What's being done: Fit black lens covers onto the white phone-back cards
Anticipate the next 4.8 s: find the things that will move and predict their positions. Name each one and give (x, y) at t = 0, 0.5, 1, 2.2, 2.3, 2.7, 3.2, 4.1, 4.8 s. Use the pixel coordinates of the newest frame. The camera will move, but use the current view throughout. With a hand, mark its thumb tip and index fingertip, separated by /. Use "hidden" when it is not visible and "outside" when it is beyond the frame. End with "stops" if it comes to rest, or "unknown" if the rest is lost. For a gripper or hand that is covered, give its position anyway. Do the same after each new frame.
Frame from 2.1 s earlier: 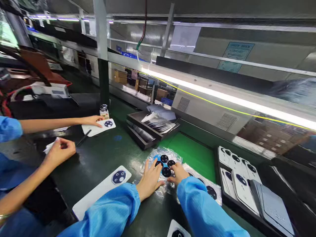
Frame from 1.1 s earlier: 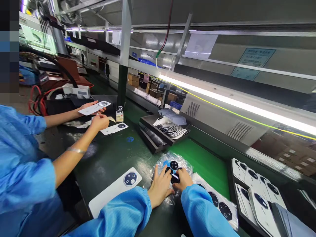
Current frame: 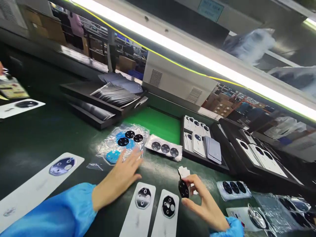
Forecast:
black round lens cover: (184, 189) (183, 198) (188, 191) (184, 171) (184, 171) (184, 172) (184, 172) (173, 175) (173, 175)
white phone-back card: (165, 219) (165, 219) (171, 207) (170, 183) (170, 183) (171, 183) (171, 183) (170, 187) (170, 187)
left hand: (136, 171)/(144, 161) (154, 221)/(168, 191) (167, 198)/(168, 171) (173, 173)/(169, 169) (174, 174)/(169, 169) (174, 173)/(170, 169) (174, 173)/(170, 170) (171, 178)/(169, 172) (172, 176)/(170, 172)
right hand: (184, 197)/(180, 181) (182, 205)/(178, 191) (188, 196)/(179, 186) (183, 173)/(178, 167) (183, 173)/(177, 167) (184, 173)/(177, 167) (184, 174)/(178, 167) (175, 182)/(174, 168) (175, 181)/(173, 166)

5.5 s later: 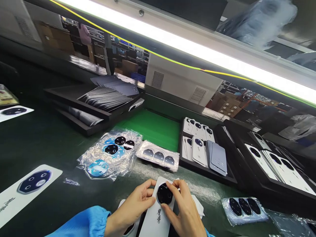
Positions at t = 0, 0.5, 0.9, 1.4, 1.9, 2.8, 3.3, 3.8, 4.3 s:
black round lens cover: (165, 194) (165, 195) (164, 196) (163, 197) (163, 197) (162, 197) (159, 193) (159, 191) (159, 190)
left hand: (163, 196)/(162, 189) (162, 191)/(162, 190) (162, 191)/(159, 192) (162, 191)/(158, 193) (162, 189)/(159, 193) (161, 188)/(158, 193) (159, 183)/(154, 190) (157, 184)/(153, 188) (158, 186)/(153, 187)
right hand: (168, 203)/(165, 182) (169, 204)/(166, 185) (167, 206)/(164, 185) (168, 206)/(163, 185) (169, 205)/(164, 186) (167, 205)/(162, 185) (163, 199)/(163, 182) stops

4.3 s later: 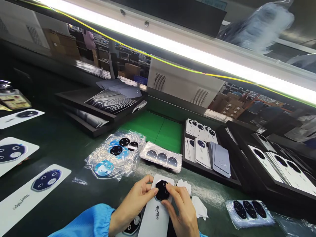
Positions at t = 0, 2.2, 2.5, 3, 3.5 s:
black round lens cover: (162, 190) (157, 193) (157, 193) (156, 196) (155, 201)
white phone-back card: (157, 211) (149, 216) (149, 215) (148, 218) (147, 221)
left hand: (162, 186)/(157, 187) (164, 199)/(158, 187) (166, 197)/(158, 190) (164, 199)/(157, 188) (160, 186)/(152, 191)
right hand: (168, 197)/(166, 184) (163, 209)/(159, 206) (163, 208)/(160, 206) (160, 212)/(161, 215) (161, 211)/(162, 214)

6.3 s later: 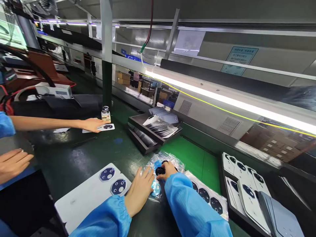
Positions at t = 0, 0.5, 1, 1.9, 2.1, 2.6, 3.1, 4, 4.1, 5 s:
black round lens cover: (160, 171) (159, 171) (166, 168) outside outside outside outside stops
left hand: (147, 186)/(155, 176) (150, 187)/(156, 177) (150, 187)/(155, 178) outside outside outside/(187, 221) (200, 236)/(196, 234) outside outside outside
right hand: (157, 172)/(159, 166) (155, 171)/(158, 165) (163, 177)/(163, 165) outside outside outside outside outside stops

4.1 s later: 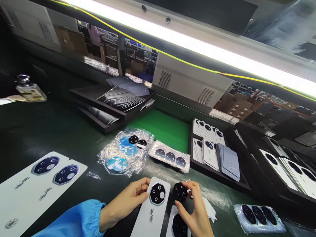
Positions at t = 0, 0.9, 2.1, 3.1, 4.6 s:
black round lens cover: (180, 192) (179, 193) (160, 200) (160, 200) (155, 200)
white phone-back card: (152, 213) (151, 214) (152, 219) (152, 220) (146, 220)
left hand: (159, 191)/(158, 191) (157, 194)/(158, 191) (156, 200)/(160, 195) (159, 199)/(161, 196) (154, 192)/(156, 190)
right hand: (180, 198)/(180, 184) (179, 198)/(179, 185) (163, 208)/(160, 190) (162, 208)/(161, 190) (160, 207)/(160, 189)

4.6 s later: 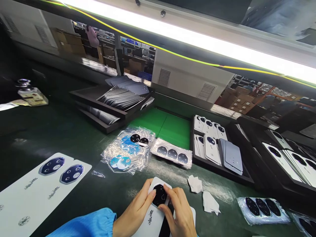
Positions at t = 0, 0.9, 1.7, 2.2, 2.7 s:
black round lens cover: (159, 195) (158, 191) (157, 193) (154, 192) (153, 196)
white phone-back card: (151, 215) (150, 211) (149, 214) (145, 214) (143, 215)
left hand: (157, 187)/(160, 186) (156, 181)/(159, 182) (160, 204)/(156, 176) (158, 198)/(156, 183) (159, 183)/(151, 190)
right hand: (164, 202)/(163, 185) (171, 194)/(167, 185) (166, 199)/(161, 197) (158, 206)/(161, 203) (157, 208)/(160, 206)

